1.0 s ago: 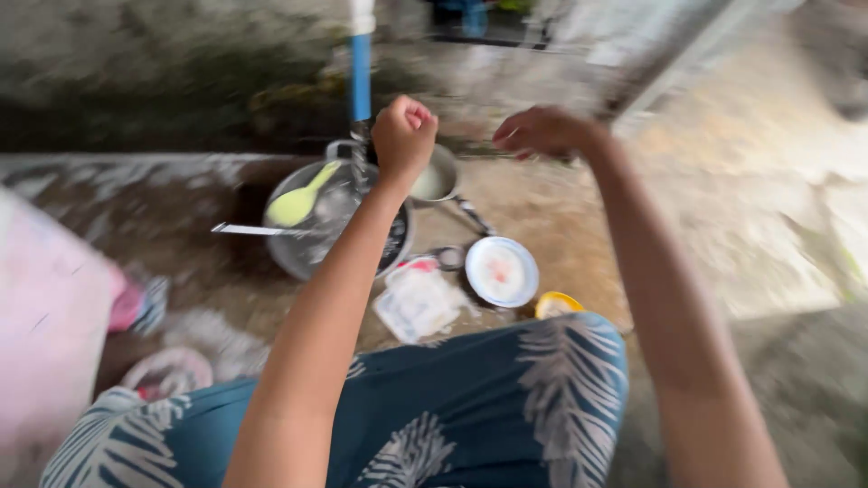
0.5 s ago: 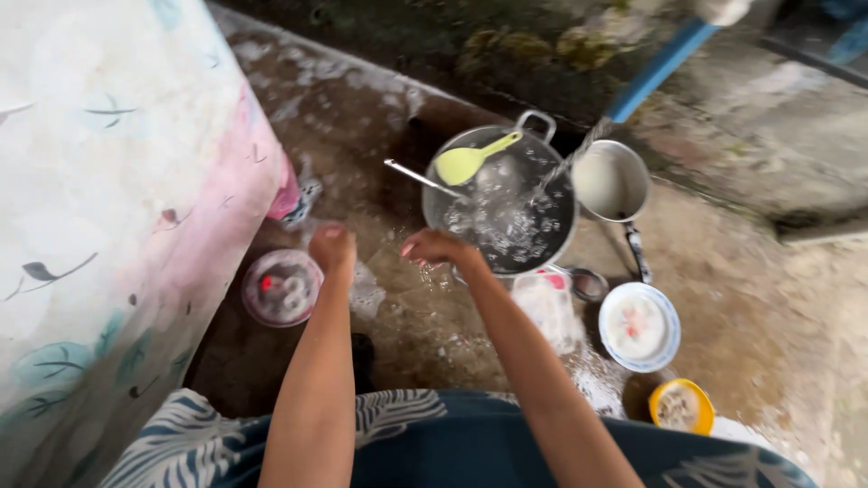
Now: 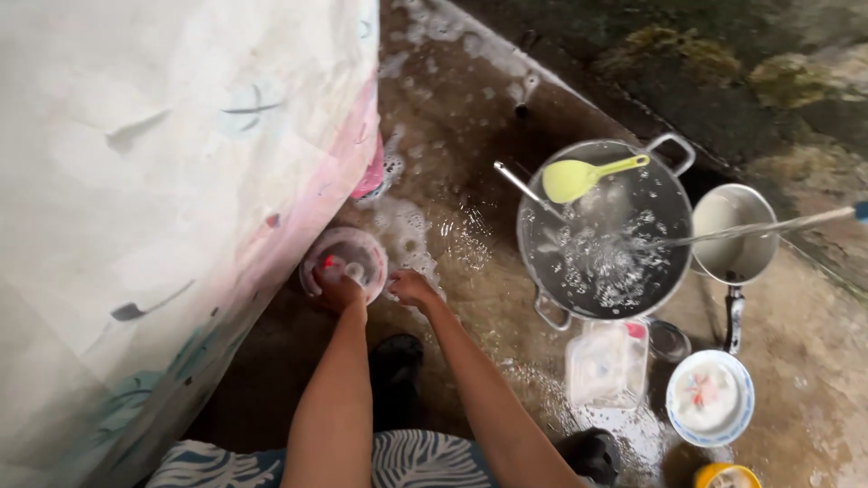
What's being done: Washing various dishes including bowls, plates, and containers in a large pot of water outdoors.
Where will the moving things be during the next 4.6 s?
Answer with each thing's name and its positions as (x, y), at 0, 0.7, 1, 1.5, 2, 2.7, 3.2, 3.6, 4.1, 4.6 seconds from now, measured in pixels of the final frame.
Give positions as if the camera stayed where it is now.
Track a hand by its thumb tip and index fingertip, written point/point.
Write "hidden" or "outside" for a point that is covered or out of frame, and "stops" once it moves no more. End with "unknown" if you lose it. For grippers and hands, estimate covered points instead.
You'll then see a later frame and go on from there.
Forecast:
round clear plastic container with pink rim: (343, 266) (408, 247) (498, 201) (674, 217) (703, 228) (706, 246) stops
left hand: (341, 252)/(331, 246) (391, 234)/(383, 232) (458, 179)/(458, 187) (628, 183)/(618, 186) (687, 191)/(664, 200) (674, 207)/(690, 185) (690, 216)/(708, 187) (697, 230)/(713, 194) (707, 223)/(713, 188) (710, 227)/(716, 194)
right hand: (386, 286)/(384, 280) (445, 251)/(448, 245) (542, 217)/(549, 201) (684, 236)/(709, 212) (700, 235)/(707, 205) (710, 225)/(707, 194) (726, 215)/(733, 187) (740, 203)/(716, 200) (760, 214)/(745, 197) (729, 229)/(751, 217)

